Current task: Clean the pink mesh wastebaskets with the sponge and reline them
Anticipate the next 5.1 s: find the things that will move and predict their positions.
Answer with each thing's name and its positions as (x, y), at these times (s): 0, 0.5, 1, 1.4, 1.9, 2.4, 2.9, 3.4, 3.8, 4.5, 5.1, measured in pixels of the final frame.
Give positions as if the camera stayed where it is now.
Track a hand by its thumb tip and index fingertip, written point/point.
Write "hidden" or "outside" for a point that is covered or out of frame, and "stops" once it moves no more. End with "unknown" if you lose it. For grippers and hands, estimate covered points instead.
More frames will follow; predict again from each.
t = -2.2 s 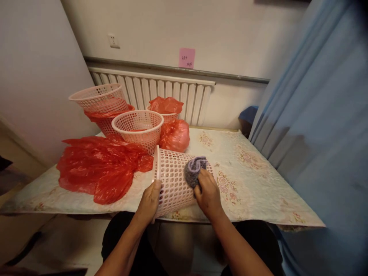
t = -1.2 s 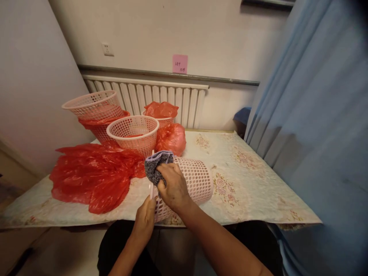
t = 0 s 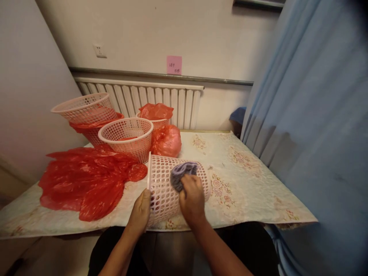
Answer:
pink mesh wastebasket: (173, 189) (184, 182) (190, 175) (195, 175) stops
gray and purple sponge cloth: (182, 174) (208, 171) (203, 156) (178, 155) (179, 161) (179, 162) (179, 164) stops
left hand: (149, 187)/(158, 195) (163, 180)/(167, 192) (175, 169)/(178, 180) (172, 167)/(178, 174) (172, 180)/(176, 182) (171, 182)/(177, 186) (170, 185)/(176, 187) (170, 187)/(177, 188) (170, 189)/(177, 190) stops
right hand: (187, 192)/(178, 180) (212, 185)/(205, 173) (207, 165)/(202, 155) (183, 170)/(175, 159) (184, 177)/(176, 167) (185, 178)/(176, 169) (185, 181)/(176, 171) (184, 183)/(175, 173) stops

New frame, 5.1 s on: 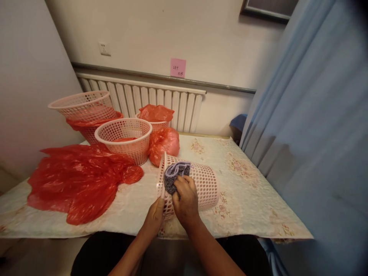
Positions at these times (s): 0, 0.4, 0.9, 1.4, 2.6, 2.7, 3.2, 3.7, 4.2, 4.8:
pink mesh wastebasket: (190, 187) (189, 184) (188, 183) (186, 189) (180, 191) (180, 191) (183, 190) (182, 187) (181, 190) (183, 186)
gray and purple sponge cloth: (175, 175) (175, 183) (176, 192) (175, 187) (213, 183) (214, 181) (168, 171) (171, 178) (169, 181) (172, 184)
left hand: (163, 196)/(172, 200) (163, 194)/(172, 198) (162, 197)/(172, 196) (161, 191)/(172, 190) (162, 188)/(175, 189) (162, 188)/(174, 189) (160, 187)/(173, 190) (159, 197)/(168, 203) (156, 189)/(170, 193) (158, 196)/(169, 200)
right hand: (179, 193)/(170, 184) (178, 202)/(169, 192) (180, 212)/(171, 200) (181, 206)/(171, 195) (212, 192)/(211, 183) (214, 190)/(214, 181) (172, 184)/(165, 172) (173, 192)/(167, 183) (172, 197)/(165, 189) (174, 202)/(166, 194)

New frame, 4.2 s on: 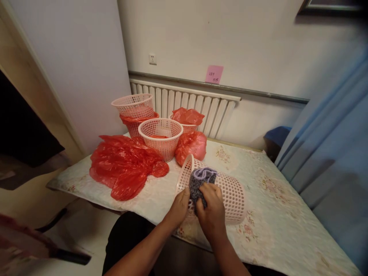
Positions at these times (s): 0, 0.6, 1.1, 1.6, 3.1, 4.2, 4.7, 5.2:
gray and purple sponge cloth: (201, 182) (203, 186) (203, 191) (202, 197) (229, 184) (247, 196) (199, 192) (204, 183)
right hand: (203, 198)/(197, 188) (203, 203)/(197, 193) (203, 211)/(196, 199) (205, 221)/(194, 207) (229, 195)/(226, 183) (245, 206)/(243, 195) (196, 213)/(192, 197) (204, 203)/(197, 191)

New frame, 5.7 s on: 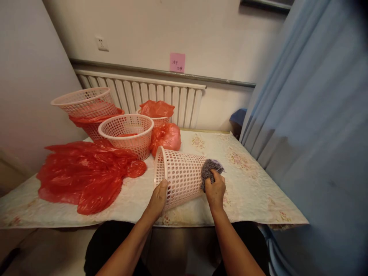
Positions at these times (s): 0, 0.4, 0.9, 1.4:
pink mesh wastebasket: (183, 177) (184, 176) (186, 185) (197, 186)
gray and purple sponge cloth: (211, 171) (177, 184) (211, 181) (232, 183)
left hand: (168, 177)/(177, 183) (164, 178)/(175, 183) (189, 193)/(195, 192) (172, 176)/(173, 176)
right hand: (210, 178)/(209, 169) (175, 200)/(172, 188) (205, 194)/(208, 183) (228, 196)/(229, 190)

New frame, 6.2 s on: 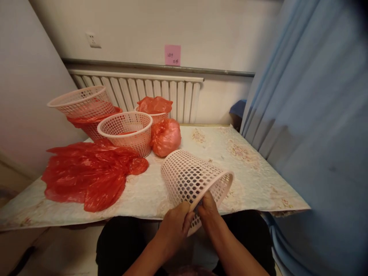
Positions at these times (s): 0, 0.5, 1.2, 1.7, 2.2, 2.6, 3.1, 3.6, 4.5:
gray and purple sponge cloth: (194, 196) (180, 194) (184, 192) (189, 197) (191, 200) (191, 199) (186, 204) (202, 188) (182, 193)
left hand: (191, 212)/(188, 221) (188, 212)/(185, 220) (189, 210)/(186, 220) (188, 211)/(185, 220) (178, 230)/(177, 225) (179, 225)/(180, 223) (181, 212)/(180, 218) (183, 209)/(181, 216) (181, 212)/(180, 219)
right hand: (197, 180)/(188, 177) (180, 196)/(176, 188) (184, 193)/(177, 188) (189, 210)/(183, 208) (194, 210)/(186, 203) (193, 209)/(184, 200) (186, 209)/(179, 198) (204, 196)/(198, 192) (182, 203)/(177, 197)

